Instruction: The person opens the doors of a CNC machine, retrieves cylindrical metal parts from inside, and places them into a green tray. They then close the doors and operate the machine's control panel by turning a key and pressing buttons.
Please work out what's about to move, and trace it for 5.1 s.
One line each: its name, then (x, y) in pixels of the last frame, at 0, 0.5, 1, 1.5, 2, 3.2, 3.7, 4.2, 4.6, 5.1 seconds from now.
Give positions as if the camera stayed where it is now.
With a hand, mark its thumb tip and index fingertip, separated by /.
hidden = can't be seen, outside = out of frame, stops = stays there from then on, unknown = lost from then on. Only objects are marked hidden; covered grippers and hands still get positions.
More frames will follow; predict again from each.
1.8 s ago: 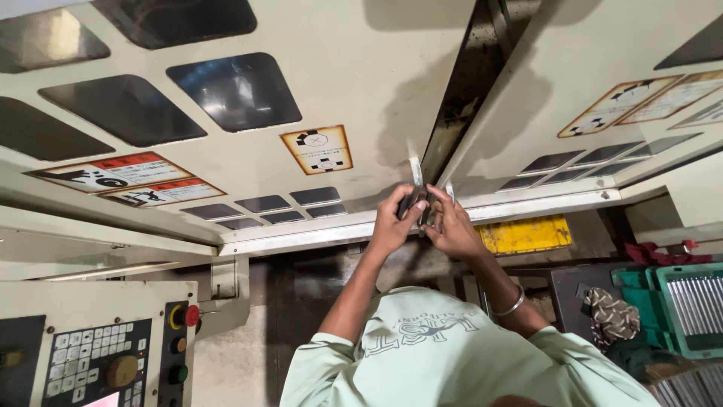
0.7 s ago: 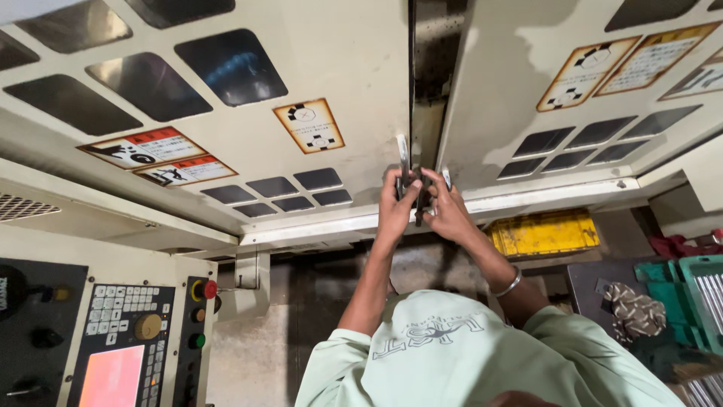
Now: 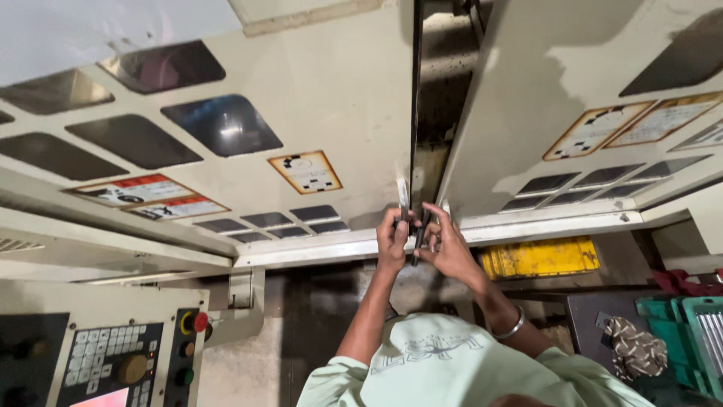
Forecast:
cream sliding machine door with red warning labels: (258, 164) (258, 165) (261, 174) (267, 179) (260, 173) (244, 159) (247, 159) (247, 144) (239, 138) (238, 137)
cream sliding machine door with yellow warning labels: (571, 136) (576, 146) (583, 155) (588, 162) (576, 160) (566, 134) (545, 167) (557, 154) (549, 149) (542, 156)
cylindrical metal rod: (399, 228) (396, 232) (395, 236) (399, 234) (396, 233) (393, 223) (396, 224) (400, 217) (404, 209) (405, 205)
cylindrical metal rod: (420, 235) (418, 248) (419, 248) (420, 248) (413, 248) (417, 248) (416, 245) hidden hidden hidden
left hand: (405, 223)/(410, 216) (406, 228)/(411, 222) (406, 233)/(413, 226) (406, 234)/(419, 226) (405, 234)/(416, 223) (401, 218)/(406, 208) (409, 209)/(413, 204) (410, 208)/(411, 203) (414, 203)/(407, 201) (416, 201)/(409, 196)
right hand: (416, 255)/(425, 204) (417, 259)/(424, 210) (419, 262)/(424, 216) (420, 263)/(425, 218) (414, 260)/(422, 216) (414, 252)/(418, 220) (412, 244)/(418, 214) (401, 239)/(417, 210) (400, 234)/(406, 222) (397, 233)/(403, 217)

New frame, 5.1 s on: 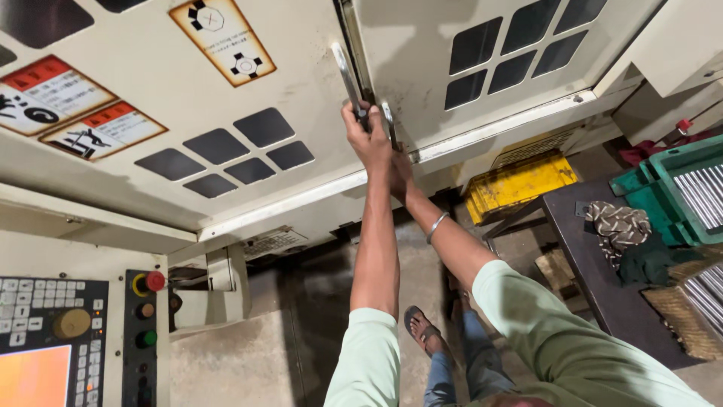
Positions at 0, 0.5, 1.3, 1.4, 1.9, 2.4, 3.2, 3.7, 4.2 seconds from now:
cream sliding machine door with red warning labels: (169, 68) (162, 63) (176, 69) (175, 71) (182, 79) (190, 94) (195, 118) stops
cream sliding machine door with yellow warning labels: (480, 28) (483, 18) (481, 13) (483, 15) (486, 5) (493, 11) (504, 32) (502, 31) (494, 20)
cylindrical metal rod: (363, 115) (361, 111) (366, 117) (367, 118) (370, 126) (376, 135) (381, 142) stops
left hand: (372, 108)/(363, 105) (371, 104)/(363, 103) (375, 107)/(366, 104) (375, 109)/(366, 105) (378, 116)/(367, 112) (382, 127)/(370, 123) (387, 130)/(374, 131) stops
right hand: (366, 158)/(369, 141) (364, 154)/(367, 137) (365, 156)/(370, 141) (366, 157)/(371, 143) (367, 160)/(373, 148) (389, 139)/(378, 138) (394, 138)/(382, 119) (386, 134)/(379, 110) (384, 128)/(373, 106)

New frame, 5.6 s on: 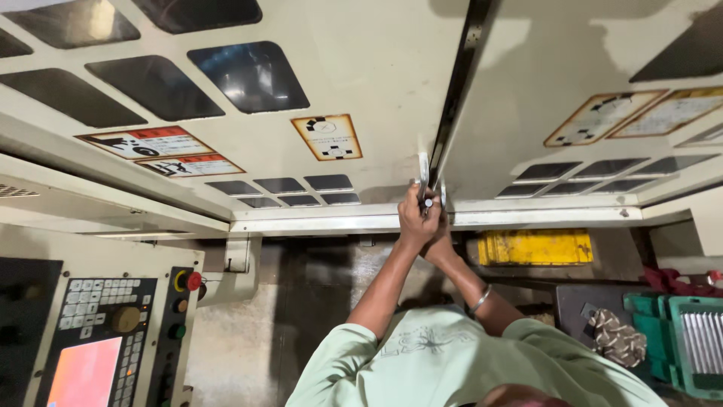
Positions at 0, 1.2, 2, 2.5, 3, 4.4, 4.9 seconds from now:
cream sliding machine door with red warning labels: (277, 127) (279, 140) (277, 139) (276, 139) (261, 146) (171, 199) (139, 187)
cream sliding machine door with yellow warning labels: (582, 122) (591, 117) (581, 117) (581, 115) (589, 109) (607, 128) (681, 137)
cylindrical metal rod: (428, 203) (423, 198) (417, 198) (417, 195) (410, 188) (318, 194) (259, 199)
cylindrical metal rod: hidden hidden hidden (424, 227) (424, 215) (445, 214) (513, 208)
left hand: (436, 195)/(428, 192) (443, 190)/(437, 197) (437, 189)/(434, 192) (436, 186)/(435, 186) (428, 177)/(427, 180) (330, 177)/(334, 180) (268, 179)/(270, 190)
right hand: (406, 228)/(414, 211) (418, 222)/(417, 208) (420, 221)/(420, 210) (419, 220)/(419, 205) (423, 218)/(423, 197) (441, 214)/(443, 183) (511, 209)/(519, 178)

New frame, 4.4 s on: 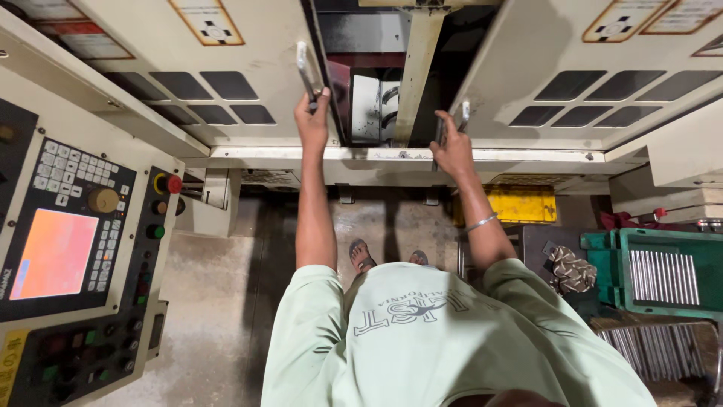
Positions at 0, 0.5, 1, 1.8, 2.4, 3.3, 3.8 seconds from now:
cream sliding machine door with red warning labels: (164, 51) (127, 34) (147, 54) outside outside stops
cream sliding machine door with yellow warning labels: (604, 51) (669, 66) (690, 91) hidden hidden hidden hidden
cylindrical metal rod: (313, 106) (250, 107) (182, 113) (190, 150) (190, 157) (190, 145) (210, 162)
cylindrical metal rod: (437, 144) (503, 142) (569, 140) (354, 157) hidden hidden hidden
shiny machined metal rod: hidden hidden hidden hidden (280, 37) (266, 43) (320, 81)
left hand: (327, 87)/(331, 93) (260, 86)/(262, 98) (189, 89)/(192, 95) (163, 146)/(190, 143) (173, 154)/(214, 165) (168, 142)/(213, 152) (179, 164)/(192, 160)
right hand: (434, 144)/(439, 110) (501, 143)/(512, 111) (566, 142)/(587, 113) (366, 142)/(357, 138) (303, 10)/(301, 15) (274, 30)/(286, 12) (358, 42)/(345, 41)

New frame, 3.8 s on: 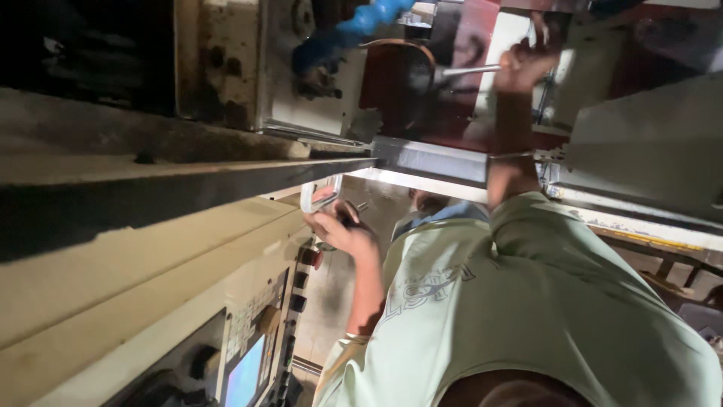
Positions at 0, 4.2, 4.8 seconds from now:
shiny machined metal rod: (477, 70) (664, 196) (664, 196)
left hand: (318, 219)/(326, 202) (669, 186)/(672, 167) (667, 190)/(676, 178)

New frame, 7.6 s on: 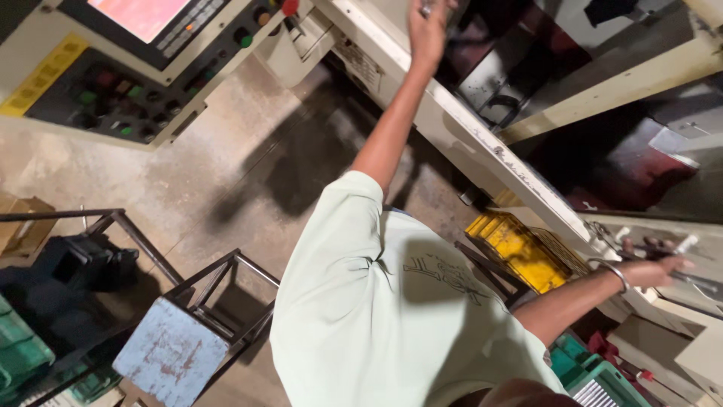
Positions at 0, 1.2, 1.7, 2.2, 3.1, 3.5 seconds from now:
cream sliding machine door with red warning labels: (390, 11) (547, 39) (524, 50) stops
cream sliding machine door with yellow warning labels: (678, 254) (632, 196) (613, 200) stops
shiny machined metal rod: (426, 9) (497, 119) (426, 178) (428, 175) (370, 149) (348, 154)
shiny machined metal rod: (650, 249) (568, 188) (431, 186) (451, 179) (378, 146) (360, 148)
left hand: outside (507, 118)/(534, 106) (435, 165)/(435, 175) (339, 153)/(344, 149) (346, 129)/(381, 127) (316, 110)/(362, 98)
right hand: (709, 259)/(680, 240) (555, 164)/(561, 153) (431, 174)/(421, 174) (431, 185)/(425, 176) (359, 163)/(354, 152) (339, 155)/(335, 148)

